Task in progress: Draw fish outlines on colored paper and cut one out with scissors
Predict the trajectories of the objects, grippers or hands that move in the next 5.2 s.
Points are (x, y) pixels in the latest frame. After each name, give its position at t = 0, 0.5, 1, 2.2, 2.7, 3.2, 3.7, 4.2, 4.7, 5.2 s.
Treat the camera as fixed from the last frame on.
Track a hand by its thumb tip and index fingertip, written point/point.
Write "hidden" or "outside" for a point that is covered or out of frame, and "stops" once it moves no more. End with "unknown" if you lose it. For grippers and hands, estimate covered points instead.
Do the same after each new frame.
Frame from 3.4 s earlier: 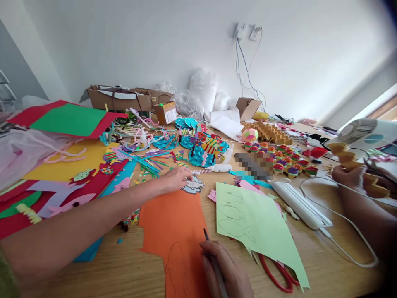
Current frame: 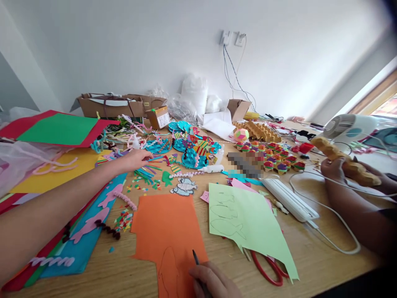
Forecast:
clear ballpoint pen with black ends: hidden hidden (204, 291) (201, 211) (192, 204) (195, 198) (196, 196) (196, 194) stops
white paper fish template: (185, 186) (185, 186) (185, 186) (185, 187) (184, 185) (184, 184) (185, 183) (185, 180) (171, 181) (167, 163)
left hand: (150, 163)/(153, 163) (174, 191)/(179, 192) (178, 193)/(174, 190) (178, 192)/(176, 188) (178, 192)/(176, 188) (172, 189)/(172, 191) (174, 186)/(175, 191) (176, 184)/(180, 187) (165, 174)/(169, 177) (159, 162)/(160, 163)

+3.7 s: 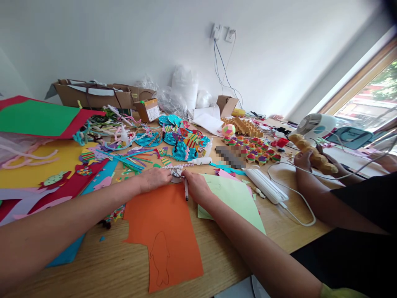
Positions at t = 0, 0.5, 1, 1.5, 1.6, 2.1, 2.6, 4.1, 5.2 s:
clear ballpoint pen with black ends: (186, 185) (186, 184) (184, 186) (184, 183) (188, 182) (224, 224) (212, 282) (199, 297) outside
white paper fish template: (176, 174) (176, 172) (162, 172) (157, 154) (159, 150) (183, 203) (180, 240) (177, 246) (179, 246)
left hand: (165, 178)/(166, 182) (167, 175)/(171, 178) (156, 166)/(160, 168) (150, 152)/(150, 153) (150, 148)/(151, 148) (172, 199)/(175, 201) (172, 228)/(177, 235) (164, 231)/(178, 238) (162, 233)/(178, 239)
right hand: (184, 178)/(181, 178) (184, 177)/(182, 178) (183, 179)/(181, 180) (184, 180)/(179, 178) (186, 177)/(181, 174) (193, 213)/(196, 204) (191, 259)/(188, 253) (187, 268)/(183, 266) (194, 272)/(183, 268)

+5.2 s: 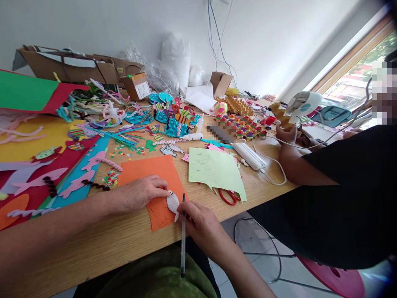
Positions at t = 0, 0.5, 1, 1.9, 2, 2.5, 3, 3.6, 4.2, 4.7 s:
clear ballpoint pen with black ends: (184, 233) (182, 230) (182, 230) (187, 228) (187, 228) (185, 226) (181, 225) (182, 226) (198, 218) (208, 193)
left hand: (157, 193)/(172, 198) (159, 186)/(169, 193) (161, 193)/(170, 202) (155, 194)/(171, 202) (157, 195)/(171, 203) (160, 192)/(173, 200) (161, 193)/(172, 202) (159, 194)/(173, 201) (161, 200)/(176, 209) (163, 200)/(175, 212)
right hand: (185, 218)/(176, 215) (185, 212)/(177, 215) (183, 212)/(175, 215) (184, 213)/(178, 214) (185, 213)/(178, 213) (183, 211)/(176, 212) (182, 210)/(174, 212) (180, 211)/(174, 210) (183, 203)/(183, 205) (187, 193)/(185, 198)

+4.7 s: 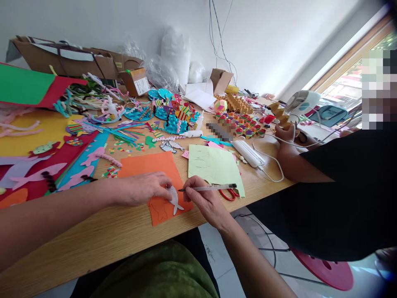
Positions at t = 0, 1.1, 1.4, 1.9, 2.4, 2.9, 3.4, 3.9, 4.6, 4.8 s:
clear ballpoint pen with black ends: (208, 188) (199, 177) (195, 179) (188, 184) (186, 185) (184, 184) (184, 184) (184, 181) (183, 178) (182, 176)
left hand: (163, 196)/(175, 207) (162, 198)/(173, 203) (167, 217)/(169, 212) (167, 215)/(171, 211) (167, 214)/(170, 211) (165, 214)/(171, 211) (168, 215)/(174, 211) stops
right hand: (187, 188)/(185, 193) (179, 183)/(181, 185) (177, 187)/(178, 189) (172, 194)/(171, 195) (172, 196)/(169, 197) (171, 195)/(168, 195) (171, 193)/(168, 193) (171, 192)/(168, 192) (172, 188)/(169, 188) (172, 186)/(169, 187)

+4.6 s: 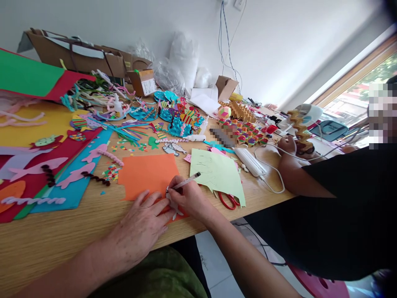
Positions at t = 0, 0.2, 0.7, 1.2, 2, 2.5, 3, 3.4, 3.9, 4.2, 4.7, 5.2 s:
clear ballpoint pen with black ends: (185, 182) (184, 181) (185, 179) (186, 177) (188, 176) (187, 177) (187, 177) (188, 177) (187, 178) (190, 181) (195, 188) (195, 189)
left hand: (167, 221)/(176, 215) (167, 220)/(176, 215) (167, 216)/(175, 215) (168, 216)/(168, 218) (169, 216)/(170, 216) (168, 214)/(171, 213) (166, 210)/(173, 203) (166, 210)/(173, 203) (166, 210)/(173, 202) (166, 209)/(173, 201) (167, 210)/(174, 203) (166, 210)/(174, 205)
right hand: (173, 191)/(170, 192) (173, 190)/(170, 190) (172, 188)/(171, 188) (173, 186)/(171, 187) (175, 185)/(173, 186) (174, 185)/(173, 186) (174, 185)/(173, 186) (175, 184)/(173, 186) (175, 186)/(173, 187) (178, 187)/(177, 189) (180, 191)/(181, 194) (182, 192)/(182, 195)

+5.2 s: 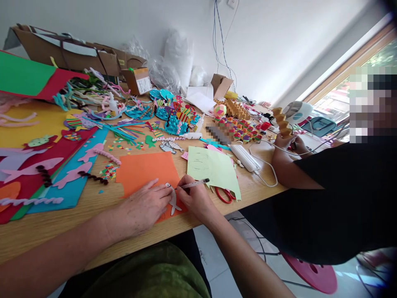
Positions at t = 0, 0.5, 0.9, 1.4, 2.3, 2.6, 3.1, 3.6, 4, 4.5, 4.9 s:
clear ballpoint pen with black ends: (192, 185) (193, 187) (195, 188) (195, 189) (196, 196) (196, 199) (198, 202) (202, 206) (204, 209) stops
left hand: (164, 206)/(172, 202) (165, 206)/(172, 204) (164, 207)/(171, 206) (165, 206)/(171, 206) (165, 207)/(170, 207) (166, 207)/(171, 207) (164, 208)/(174, 205) (164, 209)/(174, 206) (167, 210)/(174, 209) (165, 213)/(179, 211) (165, 213)/(179, 211)
right hand: (180, 188)/(180, 191) (180, 190)/(180, 193) (180, 191)/(181, 195) (180, 193)/(181, 196) (180, 199)/(181, 202) (180, 202)/(180, 205) (181, 205)/(180, 208) (184, 207)/(184, 211) (187, 211)/(187, 214) stops

